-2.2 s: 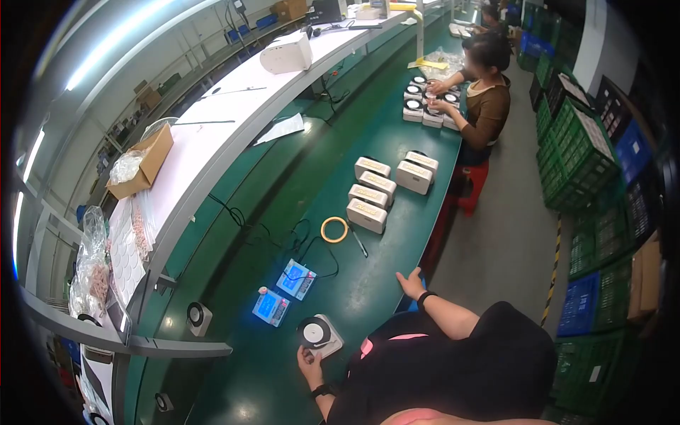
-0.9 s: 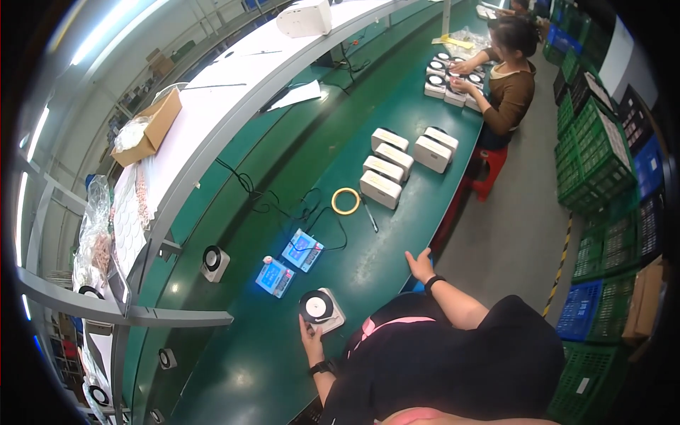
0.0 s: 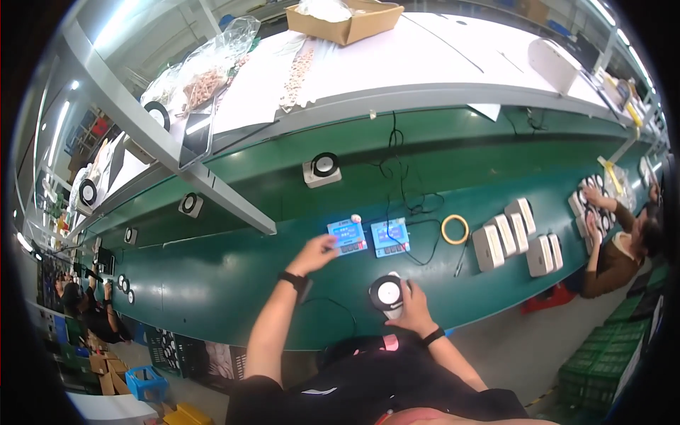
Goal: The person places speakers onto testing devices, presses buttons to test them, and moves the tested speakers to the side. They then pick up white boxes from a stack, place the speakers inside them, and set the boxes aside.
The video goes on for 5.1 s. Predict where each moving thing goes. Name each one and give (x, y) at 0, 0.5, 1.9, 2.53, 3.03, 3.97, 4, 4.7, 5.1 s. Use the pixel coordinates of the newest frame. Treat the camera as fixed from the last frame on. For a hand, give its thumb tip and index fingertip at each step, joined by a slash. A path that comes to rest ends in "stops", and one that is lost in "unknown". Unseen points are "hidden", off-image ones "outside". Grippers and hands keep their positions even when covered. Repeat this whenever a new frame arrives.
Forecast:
white speaker with black record disc: (389, 294) (394, 300) (400, 277) stops
white speaker with black record disc: (322, 169) (336, 167) (362, 303) stops
left hand: (338, 254)/(337, 240) (329, 183)/(328, 159) (361, 309)/(350, 295) (354, 311)/(343, 294) (351, 308)/(340, 293) (334, 324)/(330, 313) (330, 326)/(328, 317) (228, 358)/(219, 364) (339, 310)/(326, 290)
right hand: (390, 319)/(406, 282) (395, 321)/(402, 285) (391, 298)/(412, 264) stops

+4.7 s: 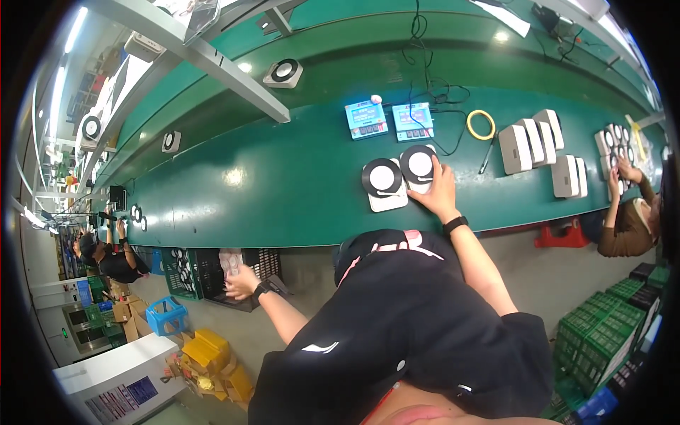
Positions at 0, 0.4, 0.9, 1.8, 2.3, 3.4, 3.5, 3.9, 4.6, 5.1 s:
white speaker with black record disc: (283, 73) (283, 73) (283, 73) (283, 73) (283, 73) (283, 73) (283, 73) (397, 13) (326, 84) (328, 186)
left hand: (238, 265)/(228, 274) (355, 202)/(341, 181) (366, 203)/(360, 181) (362, 205)/(358, 182) (361, 203)/(354, 184) (305, 122)/(304, 96) (302, 106)/(304, 81) (361, 60)/(369, 38) (301, 143)/(290, 105) (337, 203)/(302, 184)

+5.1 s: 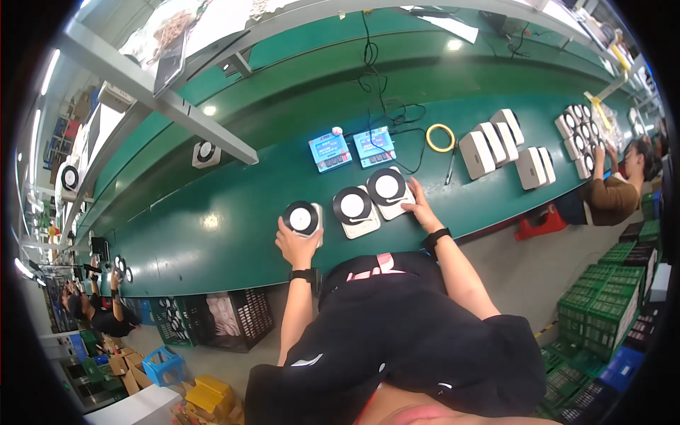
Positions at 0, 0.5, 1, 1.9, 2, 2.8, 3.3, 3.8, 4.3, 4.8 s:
white speaker with black record disc: (303, 221) (317, 219) stops
left hand: (314, 235)/(278, 221) (312, 237)/(303, 227) (312, 237)/(305, 228) (312, 236)/(306, 230) (312, 235)/(306, 230) (308, 231)/(306, 233) (308, 231)/(306, 233) (308, 231)/(306, 233) (302, 229)/(300, 227) (309, 216)/(293, 208)

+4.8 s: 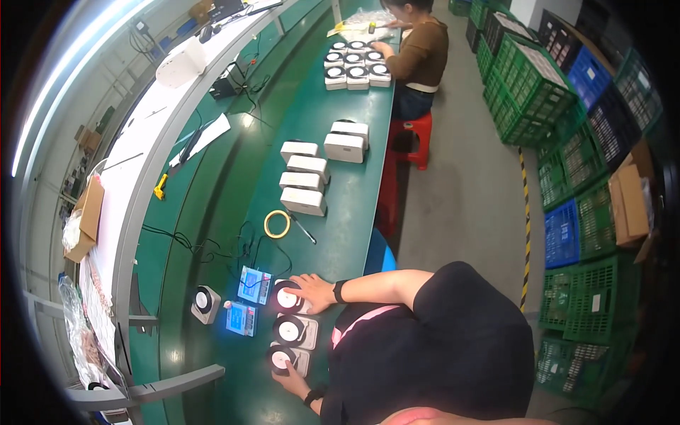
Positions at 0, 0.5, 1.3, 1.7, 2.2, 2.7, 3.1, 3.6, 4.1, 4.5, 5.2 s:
white speaker with black record disc: (291, 297) (306, 293) (352, 204) (366, 166) (367, 163) (348, 163) stops
white speaker with black record disc: (294, 331) (294, 331) (294, 331) (294, 331) (294, 331) (294, 331) (308, 281) stops
white speaker with black record disc: (287, 360) (290, 357) (305, 319) stops
white speaker with black record disc: (205, 304) (205, 304) (205, 304) (205, 304) (224, 253) (219, 355) (289, 377) (286, 344) stops
left hand: (285, 362)/(274, 368) (291, 361)/(276, 365) (304, 352)/(287, 354) (229, 344)/(213, 342) (228, 273)/(207, 254) (231, 365)/(204, 362) (306, 380)/(274, 389) (298, 355)/(287, 358) stops
right hand: (309, 310)/(284, 286) (330, 304)/(300, 284) (362, 221)/(360, 196) (376, 169)/(374, 160) (384, 163)/(394, 159) (330, 267)/(322, 253) (324, 266)/(319, 260) (324, 271)/(317, 260) (324, 272)/(316, 259) (328, 283)/(313, 257) (329, 285)/(309, 257)

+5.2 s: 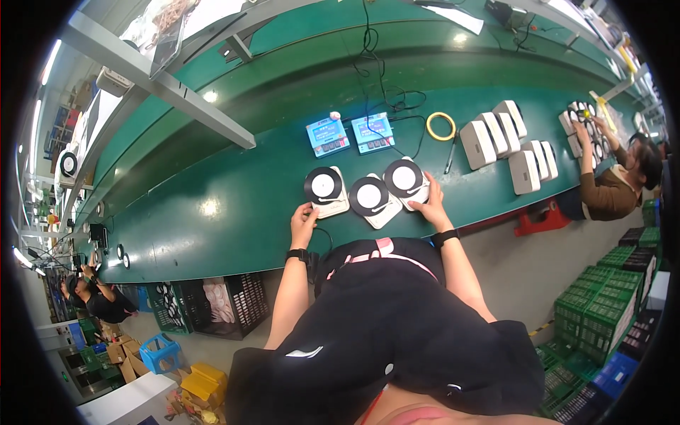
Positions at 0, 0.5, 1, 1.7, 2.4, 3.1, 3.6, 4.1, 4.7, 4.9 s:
white speaker with black record disc: (408, 183) (407, 183) (406, 182) (407, 182) (408, 182) (454, 194) (486, 194) (487, 191) (522, 186) (525, 178)
left hand: (316, 210)/(310, 203) (301, 207)/(303, 204) (304, 208)/(303, 204) (304, 209)/(302, 204) (305, 208)/(303, 203) (310, 207)/(309, 202) (311, 209)/(311, 204) (302, 209)/(300, 205) (318, 198)/(319, 198) (318, 193)/(316, 194)
right hand: (409, 204)/(426, 172) (409, 205)/(424, 173) (408, 204)/(424, 173) (408, 205)/(423, 173) (406, 207)/(425, 172) (464, 204)/(469, 191) (482, 202)/(496, 195) (480, 207)/(494, 200) (539, 183)/(526, 175) (540, 182)/(532, 181)

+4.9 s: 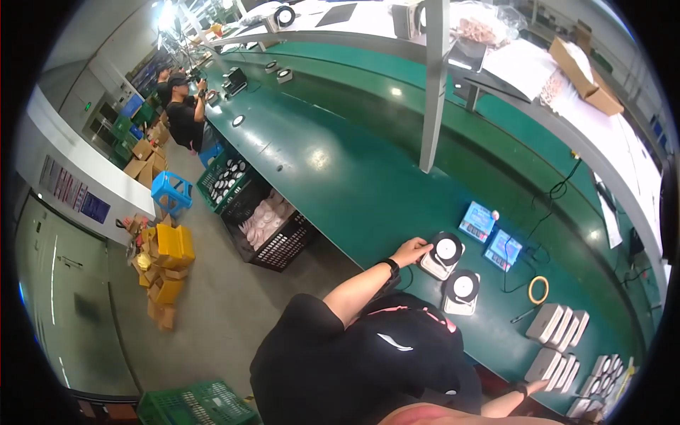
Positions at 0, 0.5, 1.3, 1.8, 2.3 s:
white speaker with black record disc: (461, 292) (461, 292) (470, 290) (480, 291) (478, 291)
white speaker with black record disc: (442, 255) (439, 252) (442, 269) stops
left hand: (429, 246)/(424, 243) (435, 244)/(426, 241) (436, 266)/(431, 265) (424, 246)/(428, 255) (421, 246)/(426, 253)
right hand: (547, 379)/(542, 375) (484, 309)/(497, 299) (474, 306)/(483, 294) stops

